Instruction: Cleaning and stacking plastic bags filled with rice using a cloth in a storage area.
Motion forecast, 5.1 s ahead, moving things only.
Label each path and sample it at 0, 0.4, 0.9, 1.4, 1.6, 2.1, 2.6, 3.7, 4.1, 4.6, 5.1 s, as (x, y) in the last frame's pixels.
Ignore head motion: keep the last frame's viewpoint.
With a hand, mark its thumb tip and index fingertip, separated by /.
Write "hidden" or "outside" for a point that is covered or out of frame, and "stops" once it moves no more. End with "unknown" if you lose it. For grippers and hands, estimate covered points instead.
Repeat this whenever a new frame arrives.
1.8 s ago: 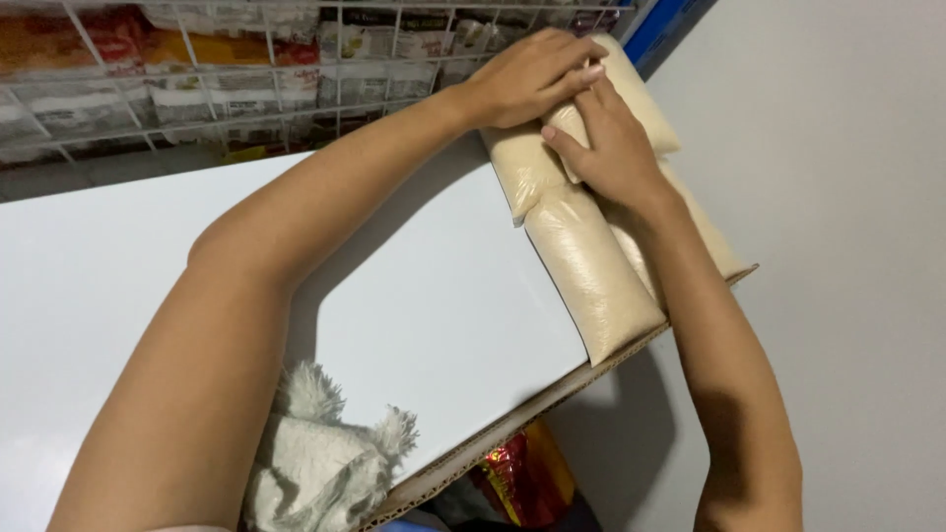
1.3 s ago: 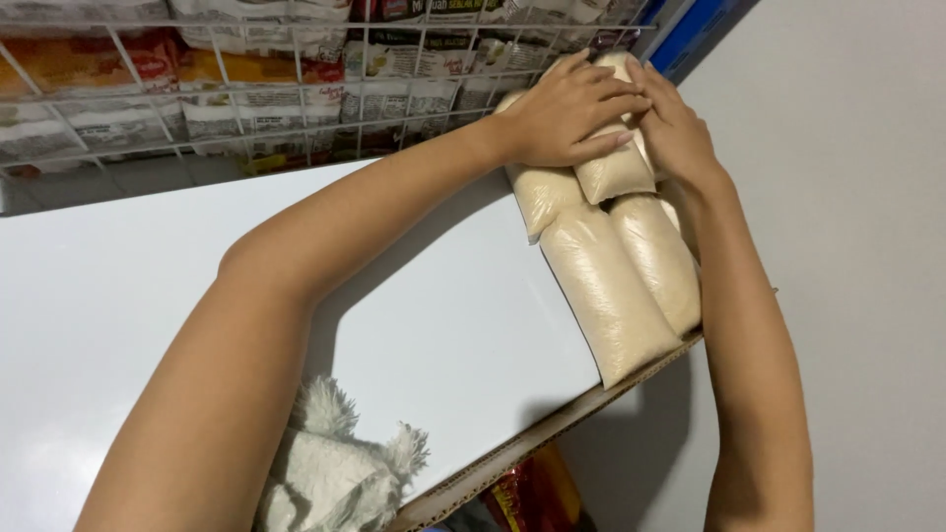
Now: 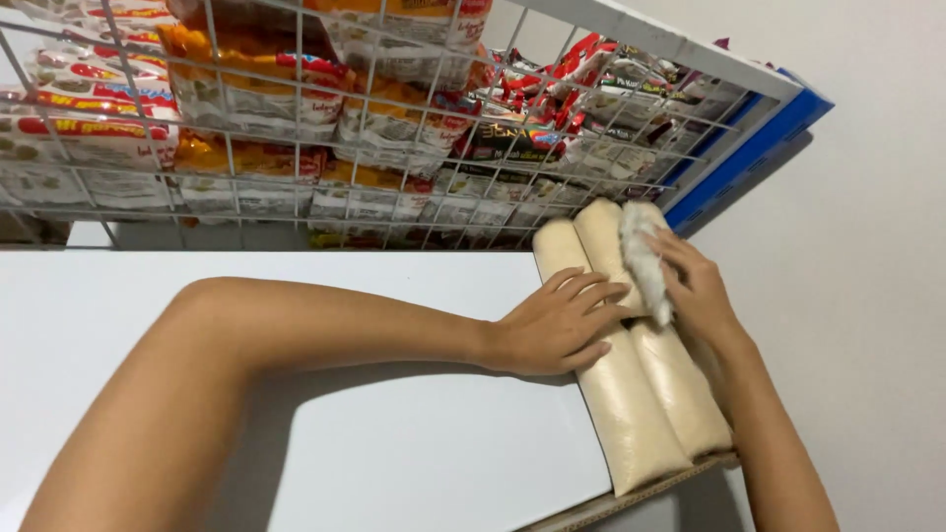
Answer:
pale grey-green cleaning cloth: (646, 259) (612, 218) (628, 230) (605, 229) (639, 233) (642, 222) (661, 214) (626, 274) (622, 274) (628, 252) (625, 251)
left hand: (612, 346)/(626, 312) (619, 355)/(630, 335) (619, 360)/(631, 337) (618, 357)/(625, 335) (619, 351)/(628, 330) (618, 351)/(628, 331) (618, 351)/(626, 331) (623, 397)/(647, 381) (622, 391)/(643, 377) (626, 388)/(643, 377) (606, 423)/(636, 404)
right hand: (659, 260)/(645, 243) (606, 222)/(615, 203) (617, 234)/(626, 232) (581, 250)/(605, 212) (633, 238)/(643, 236) (643, 232)/(641, 230) (655, 221)/(668, 216) (628, 265)/(642, 269) (619, 260)/(633, 269) (635, 250)/(647, 236) (636, 249)/(639, 239)

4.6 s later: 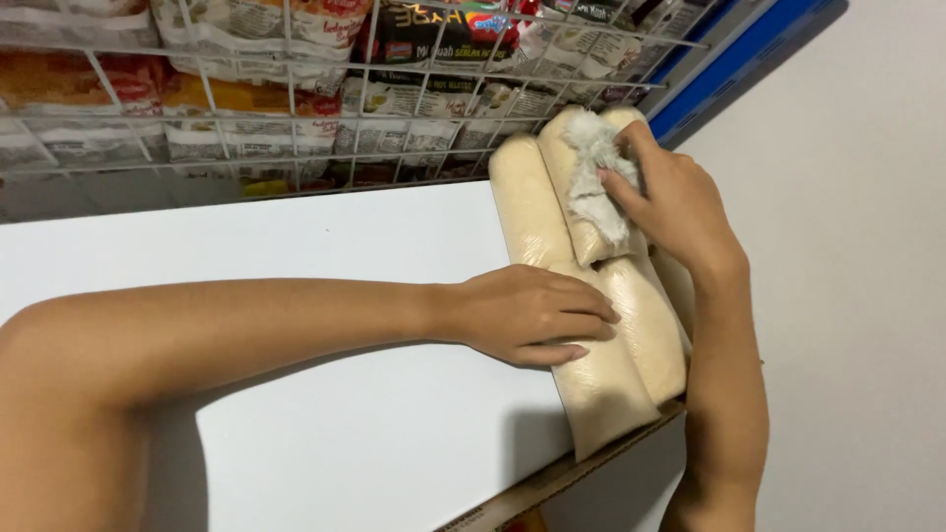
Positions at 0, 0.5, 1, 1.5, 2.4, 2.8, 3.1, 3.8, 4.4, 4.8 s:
pale grey-green cleaning cloth: (597, 174) (591, 172) (525, 247) (488, 254) (458, 148) (499, 293) (471, 164) (621, 380) (599, 305) (599, 304)
left hand: (585, 352)/(605, 335) (561, 393)/(596, 369) (511, 452)/(559, 424) (512, 451)/(543, 433) (518, 448)/(515, 450) (522, 447)/(508, 455) (517, 449)/(511, 463) (514, 452)/(492, 461) (519, 457)/(497, 437) (527, 423)/(536, 404)
right hand: (603, 177)/(618, 157) (605, 175)/(608, 160) (549, 261)/(528, 252) (515, 260)/(506, 258) (474, 171)/(468, 164) (519, 321)/(505, 322) (488, 186)/(483, 207) (640, 430)/(639, 412) (628, 339)/(608, 313) (614, 338)/(602, 306)

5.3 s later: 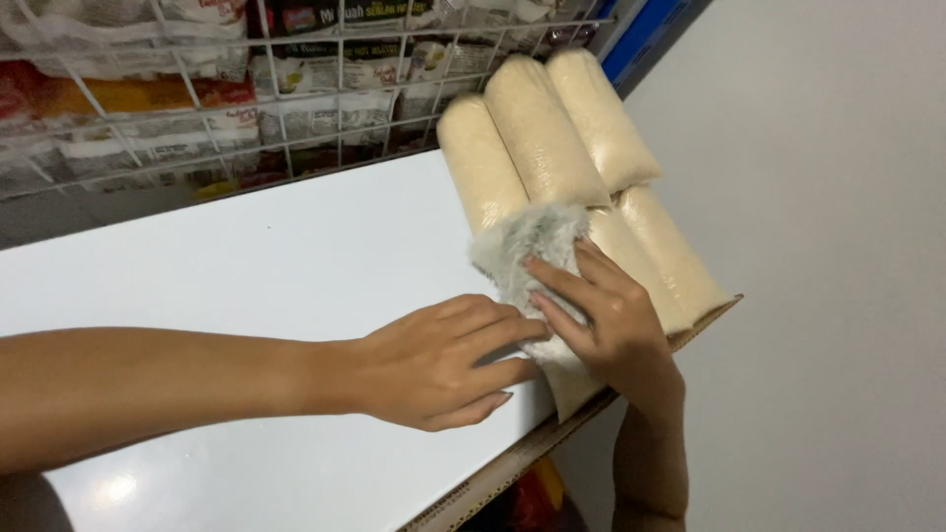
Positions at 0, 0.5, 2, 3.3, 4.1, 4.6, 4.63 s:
pale grey-green cleaning cloth: (532, 259) (534, 378) (678, 300) (627, 287) (623, 288) (621, 265) (633, 269)
left hand: (512, 389)/(523, 367) (511, 392)/(557, 336) (506, 384)/(571, 338) stops
right hand: (535, 297)/(526, 261) (551, 406)/(523, 384) (691, 325)/(677, 304) (614, 316)/(613, 305) (638, 325)/(615, 300) (624, 285)/(625, 273) (636, 286)/(635, 275)

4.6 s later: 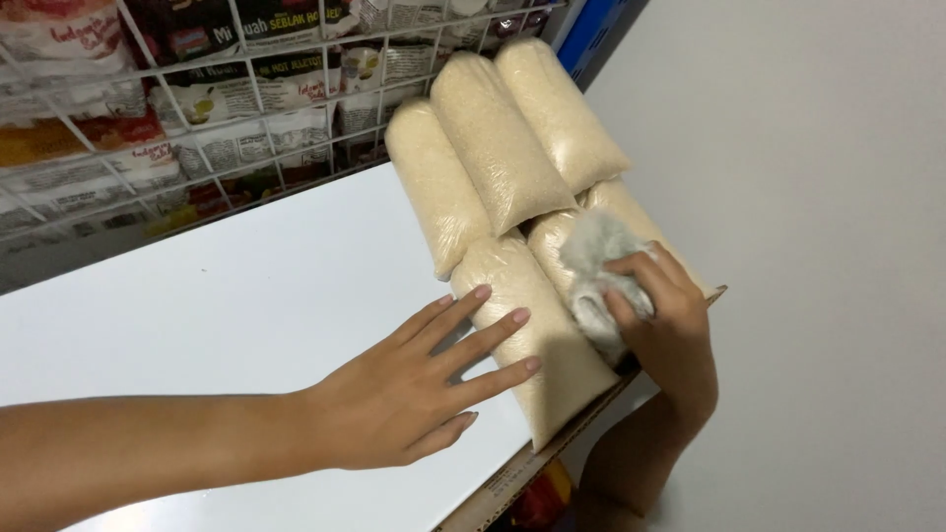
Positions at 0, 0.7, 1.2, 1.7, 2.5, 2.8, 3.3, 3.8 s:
pale grey-green cleaning cloth: (606, 276) (623, 296) (670, 304) (645, 282) (630, 268) (621, 252) (605, 213) (584, 152)
right hand: (611, 294)/(609, 283) (624, 320)/(626, 307) (673, 323)/(670, 315) (653, 288)/(649, 255) (634, 265)/(637, 257) (634, 257)/(636, 256) (620, 201)/(627, 192) (599, 155)/(597, 134)

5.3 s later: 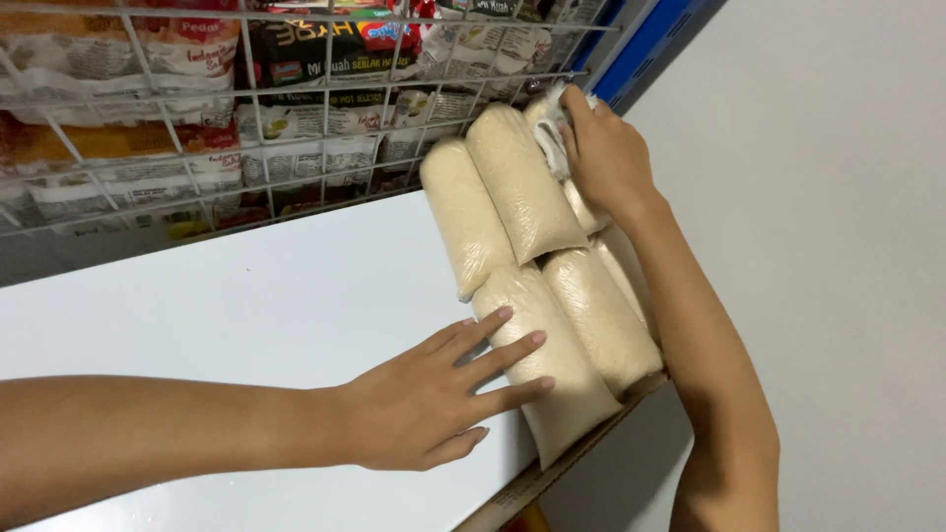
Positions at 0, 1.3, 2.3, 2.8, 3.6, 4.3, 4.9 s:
pale grey-green cleaning cloth: (554, 130) (540, 109) (585, 180) (536, 241) (503, 154) (490, 163) (476, 148)
left hand: (485, 433)/(547, 383) (485, 433)/(546, 384) (493, 421)/(544, 352) (475, 357)/(461, 270) (463, 364)/(458, 267) stops
right hand: (562, 122)/(568, 114) (549, 89)/(576, 74) (593, 172)/(606, 174) (527, 251)/(530, 232) (503, 155)/(520, 134) (478, 187)/(510, 148) (474, 141)/(475, 128)

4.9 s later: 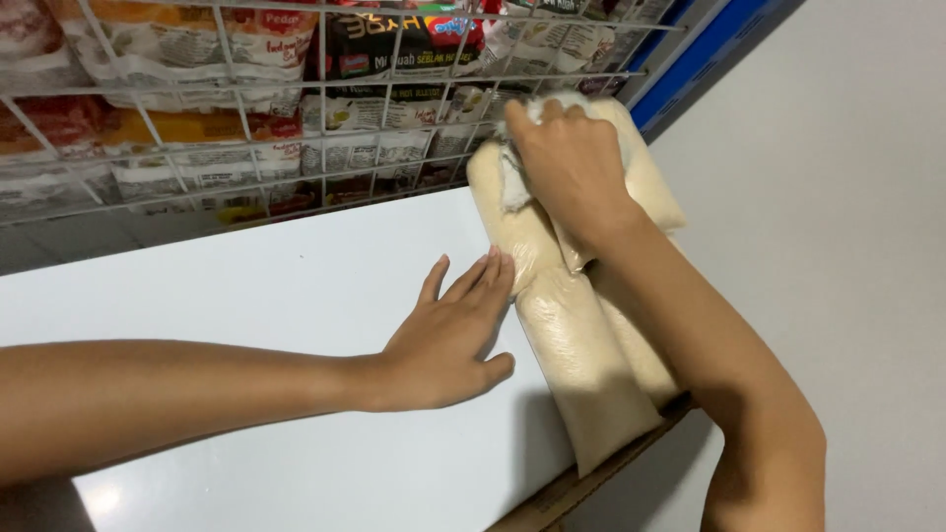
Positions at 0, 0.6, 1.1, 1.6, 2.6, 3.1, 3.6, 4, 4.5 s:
pale grey-green cleaning cloth: (529, 148) (479, 202) (500, 281) (523, 331) (609, 314) (648, 371) (651, 363) (691, 373) (673, 315)
left hand: (505, 360)/(503, 267) (473, 282)/(484, 261) (466, 260)/(461, 248) (475, 270)/(478, 263) (508, 328)/(543, 266) (506, 328)/(542, 266) (502, 327)/(539, 266) (505, 328)/(544, 270) (510, 330)/(545, 269)
right hand: (527, 140)/(530, 127) (496, 250)/(498, 251) (510, 325)/(499, 316) (545, 409)/(537, 397) (610, 339)/(603, 276) (654, 433)/(650, 367) (660, 418)/(651, 367) (701, 397)/(698, 363) (682, 331)/(668, 290)

